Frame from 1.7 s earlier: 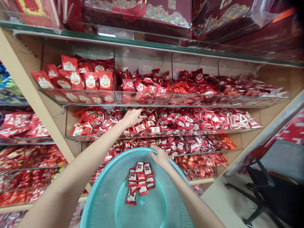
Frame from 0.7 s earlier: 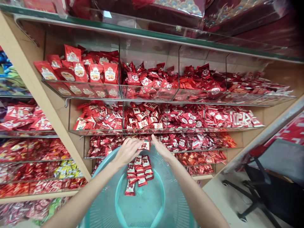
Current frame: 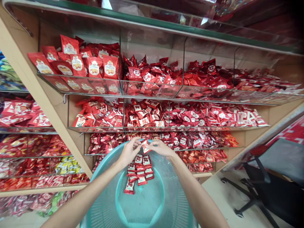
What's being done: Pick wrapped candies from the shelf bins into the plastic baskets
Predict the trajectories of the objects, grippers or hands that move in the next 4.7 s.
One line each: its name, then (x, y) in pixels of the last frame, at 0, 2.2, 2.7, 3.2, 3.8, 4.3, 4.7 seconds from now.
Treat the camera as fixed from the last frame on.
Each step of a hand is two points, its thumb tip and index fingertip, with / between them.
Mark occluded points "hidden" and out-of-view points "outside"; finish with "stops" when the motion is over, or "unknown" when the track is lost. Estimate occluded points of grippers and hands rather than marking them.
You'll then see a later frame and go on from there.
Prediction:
pile of red wrapped candies: (139, 172) (139, 172) (140, 170) (139, 169) (138, 167) (136, 166) (135, 162)
red and white wrapped candy: (145, 146) (127, 186) hidden hidden hidden hidden hidden
left hand: (141, 145)/(142, 138) (124, 194)/(124, 193) (133, 188)/(129, 186) (130, 179)/(127, 179) (131, 183)/(127, 182) (143, 204)/(144, 182) (142, 194)/(146, 175)
right hand: (146, 146)/(148, 150) (142, 142)/(145, 150) (145, 142)/(148, 150) (143, 143)/(148, 151) (142, 143)/(146, 150) (140, 142)/(145, 149) (139, 142)/(143, 148)

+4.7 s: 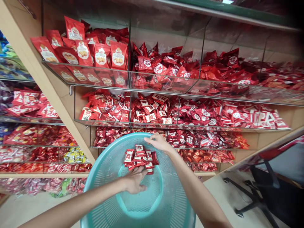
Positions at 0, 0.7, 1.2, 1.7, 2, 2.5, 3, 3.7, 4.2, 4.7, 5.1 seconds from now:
left hand: (146, 189)/(150, 171) (157, 172)/(158, 169) (159, 162)/(159, 157) (164, 174)/(165, 162) (164, 170)/(163, 160) (154, 165)/(153, 155) (154, 162)/(156, 160) (155, 164)/(158, 161) (158, 176)/(163, 165) (142, 156)/(143, 146) (140, 154)/(141, 145)

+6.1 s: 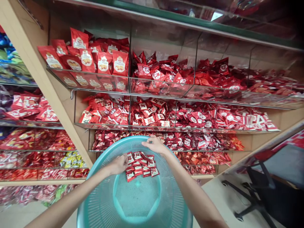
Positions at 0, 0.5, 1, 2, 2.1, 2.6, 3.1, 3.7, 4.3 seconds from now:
teal plastic basket: (137, 192) (137, 191) (138, 186) (139, 179) (139, 180) (139, 182) (141, 176) (141, 173) (141, 176)
left hand: (126, 164)/(127, 165) (129, 138)/(130, 136) (131, 134)/(127, 138) (130, 134)/(129, 137) (130, 134)/(129, 137) (130, 134)/(129, 137) (130, 135)/(128, 137) (128, 135)/(127, 136) (127, 136)/(127, 135)
right hand: (142, 143)/(146, 147) (142, 143)/(147, 147) (143, 145)/(147, 148) (177, 169)/(177, 157) (180, 171)/(179, 160) (180, 169)/(178, 158) (164, 129)/(162, 127) (131, 112)/(129, 111) (133, 120)/(133, 115)

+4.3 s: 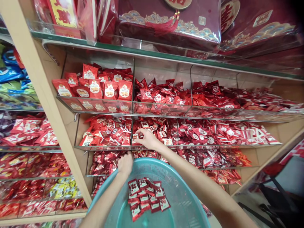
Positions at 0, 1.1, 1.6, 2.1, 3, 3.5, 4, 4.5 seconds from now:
teal plastic basket: (146, 206) (147, 218) (147, 220) (147, 221) (147, 222) (147, 215) (148, 212) (148, 211)
red and white wrapped candy: (136, 137) (141, 180) stops
right hand: (136, 140)/(136, 134) (143, 185)/(141, 176) (152, 189)/(152, 180) (158, 172)/(156, 170) (155, 189)/(155, 187) (146, 171)/(150, 171) (142, 127)/(148, 123) (145, 129)/(148, 120)

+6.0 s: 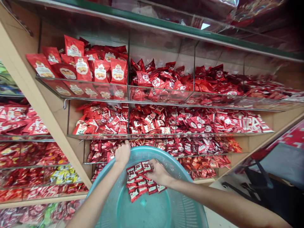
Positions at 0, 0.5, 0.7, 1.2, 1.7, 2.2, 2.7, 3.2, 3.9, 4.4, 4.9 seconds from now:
teal plastic basket: (144, 198) (144, 196) (145, 196) (145, 190) (144, 184) (144, 179) (144, 177) (144, 186) (144, 194) (145, 197) (145, 197)
red and white wrapped candy: hidden hidden hidden (148, 119) (147, 119) (150, 118) (149, 128) (162, 158) (155, 164) (153, 167) (153, 167)
right hand: (147, 175)/(147, 166) (146, 165)/(147, 158) (147, 141)/(146, 139) (145, 123)/(150, 109) (145, 125)/(146, 109) (145, 119)/(148, 111) (151, 136)/(149, 130) (164, 161)/(162, 155) (154, 166)/(157, 161) (151, 181)/(155, 163) (151, 171)/(152, 161)

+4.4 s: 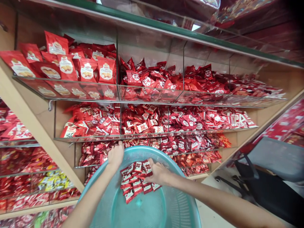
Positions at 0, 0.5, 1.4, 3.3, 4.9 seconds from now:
teal plastic basket: (140, 198) (140, 198) (140, 195) (140, 189) hidden
red and white wrapped candy: hidden hidden hidden (138, 111) (141, 162)
right hand: (145, 181)/(149, 163) (145, 172)/(146, 161) (132, 175)/(133, 172) (146, 109)/(144, 107) (140, 157)/(137, 158)

